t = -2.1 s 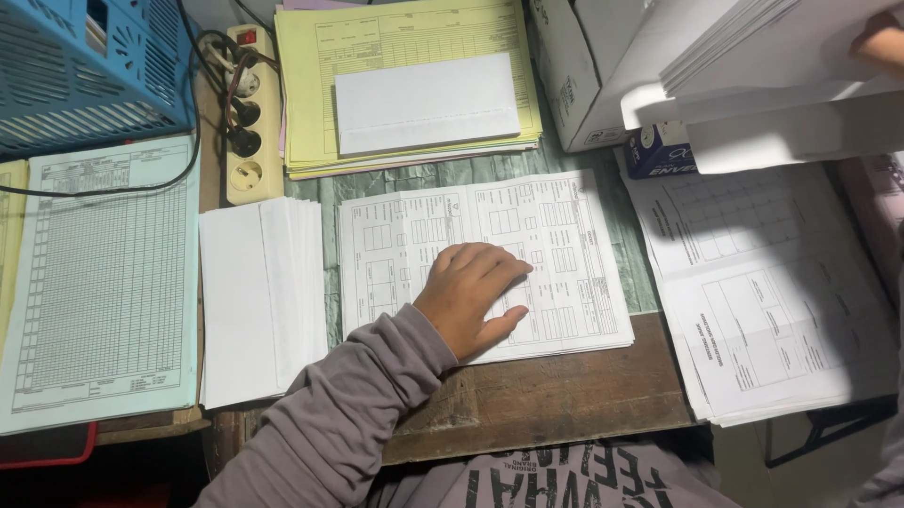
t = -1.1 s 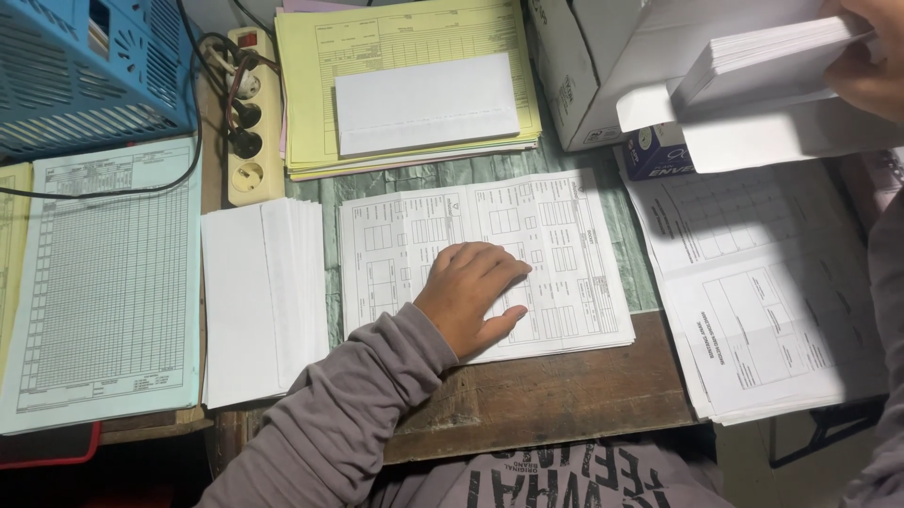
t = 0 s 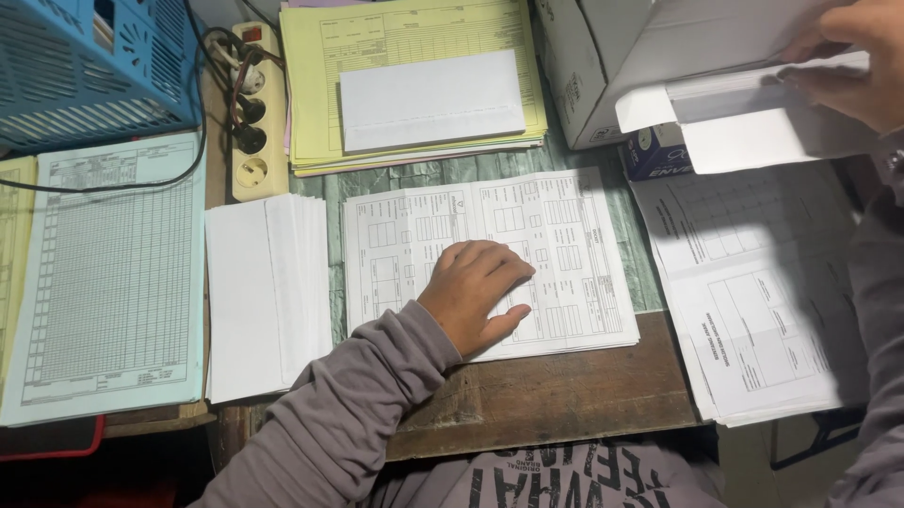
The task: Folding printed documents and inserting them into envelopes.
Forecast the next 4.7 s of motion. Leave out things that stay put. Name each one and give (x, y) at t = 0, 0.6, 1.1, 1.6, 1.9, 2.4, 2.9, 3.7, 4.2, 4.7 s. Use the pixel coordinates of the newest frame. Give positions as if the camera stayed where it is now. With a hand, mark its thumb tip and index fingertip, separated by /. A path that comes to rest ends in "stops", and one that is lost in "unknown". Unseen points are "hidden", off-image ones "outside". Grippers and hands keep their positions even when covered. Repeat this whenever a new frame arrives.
bundle of white envelopes: (763, 90) (731, 98) stops
bundle of white envelopes: (266, 295) (266, 295) (266, 295) (272, 263) (269, 258) (252, 312) (512, 261) (464, 255) (498, 195) (496, 213)
left hand: (526, 308)/(528, 282) (427, 257)/(405, 247) (317, 257)/(210, 205) (301, 249)/(243, 223) (283, 252)/(259, 246) (185, 286)/(189, 262) (402, 205)/(403, 195) (370, 227)/(398, 206) (392, 203)/(381, 166) (403, 216)/(385, 173)
right hand: (778, 81)/(782, 62) (521, 299)/(522, 291) (518, 290)/(516, 286) (517, 290)/(516, 286) (522, 293)/(519, 287) (522, 299)/(512, 293) (589, 208)/(497, 270) (555, 240)/(540, 165) (567, 195)/(593, 130) (587, 196)/(600, 144)

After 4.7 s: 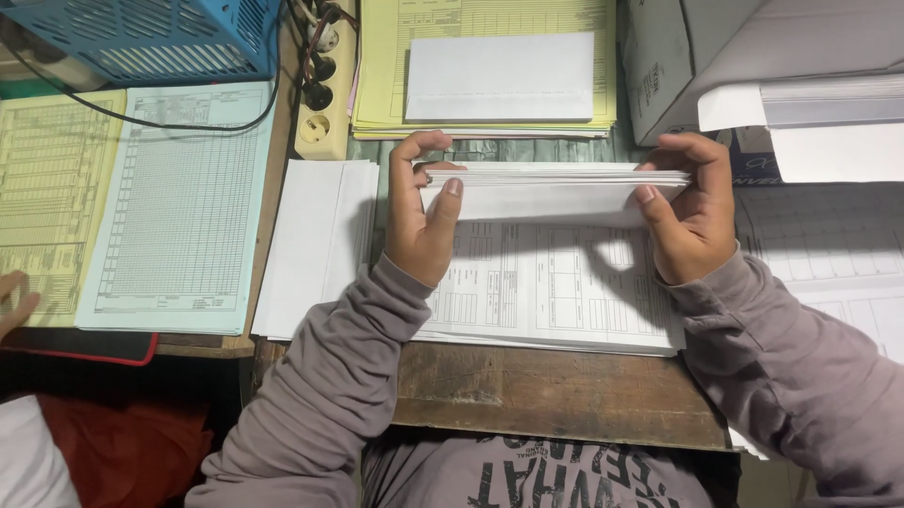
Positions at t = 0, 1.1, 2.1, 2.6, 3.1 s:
bundle of white envelopes: (551, 192) (547, 195) (532, 203) (529, 195) (548, 192)
left hand: (454, 186)/(443, 141) (533, 228)/(511, 152) (474, 209)/(475, 181) (475, 198)/(451, 157) (477, 194)/(459, 170)
right hand: (645, 193)/(669, 139) (632, 204)/(644, 165) (593, 208)/(591, 185) (585, 189)/(603, 154) (633, 191)/(651, 163)

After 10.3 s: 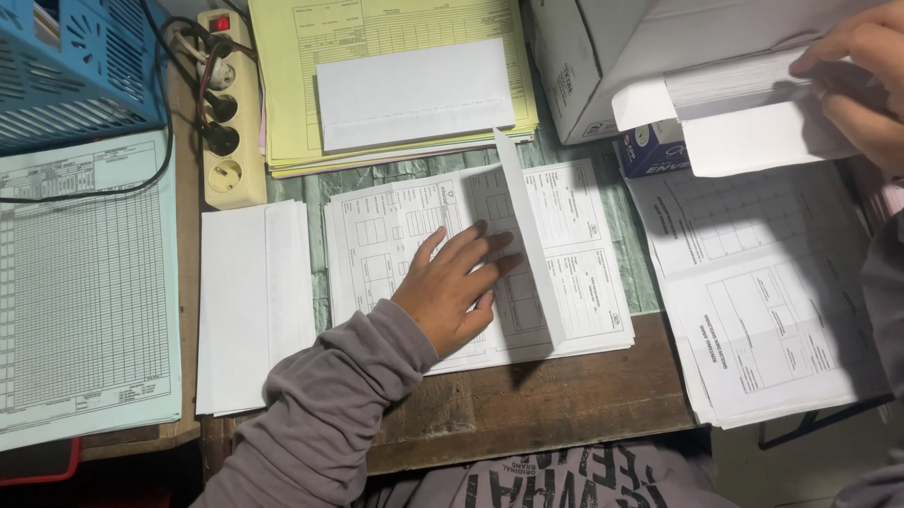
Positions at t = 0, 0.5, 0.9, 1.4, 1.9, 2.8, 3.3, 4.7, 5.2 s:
bundle of white envelopes: (763, 85) (720, 102) stops
bundle of white envelopes: (256, 303) (256, 303) (256, 303) (256, 303) (256, 303) (256, 303) (268, 291) (252, 301) (400, 236)
left hand: (486, 296)/(492, 283) (485, 299)/(493, 280) (506, 348)/(489, 313) (505, 356)/(487, 317) (515, 345)/(520, 284) (296, 248)/(165, 216) (310, 253)/(184, 216) (225, 256)/(227, 152) (346, 188)/(356, 161)
right hand: (834, 86)/(803, 66) (802, 104)/(806, 72) (521, 400)/(484, 368) (544, 273)/(559, 270) (536, 265)/(534, 253) (522, 240)/(506, 221) (522, 243)/(507, 222) (524, 247)/(512, 229) (518, 262)/(483, 240)

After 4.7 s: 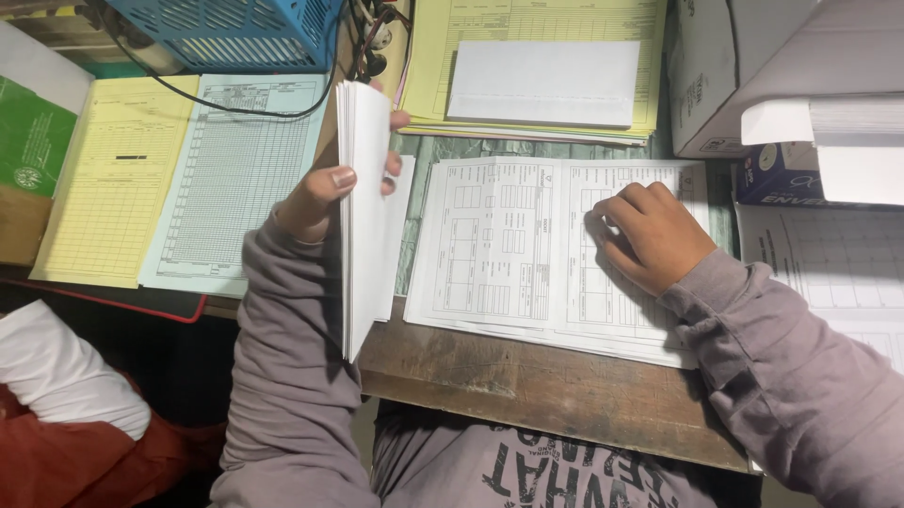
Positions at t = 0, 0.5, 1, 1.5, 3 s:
bundle of white envelopes: (362, 219) (493, 198) (537, 178) (564, 187) (569, 183)
left hand: (355, 173)/(378, 91) (465, 139)/(474, 126) (487, 130)/(420, 131) (491, 145)/(473, 155) (512, 182)/(495, 156)
right hand: (606, 240)/(600, 221) (599, 247)/(570, 220) (609, 229)/(623, 199) (661, 197)/(675, 166) (644, 187)/(647, 157)

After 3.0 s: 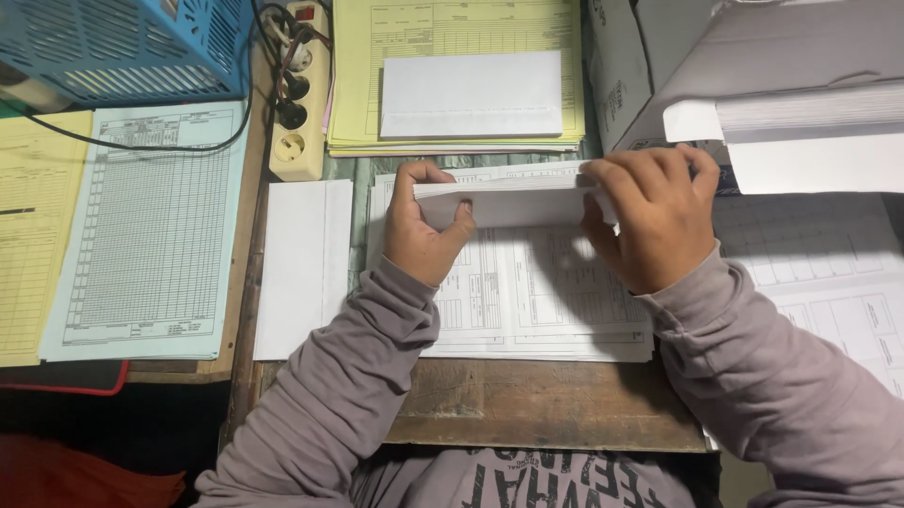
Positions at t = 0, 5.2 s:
bundle of white envelopes: (516, 203) (857, 100)
left hand: (458, 202)/(437, 177) (536, 282)/(546, 249)
right hand: (588, 194)/(588, 166) outside

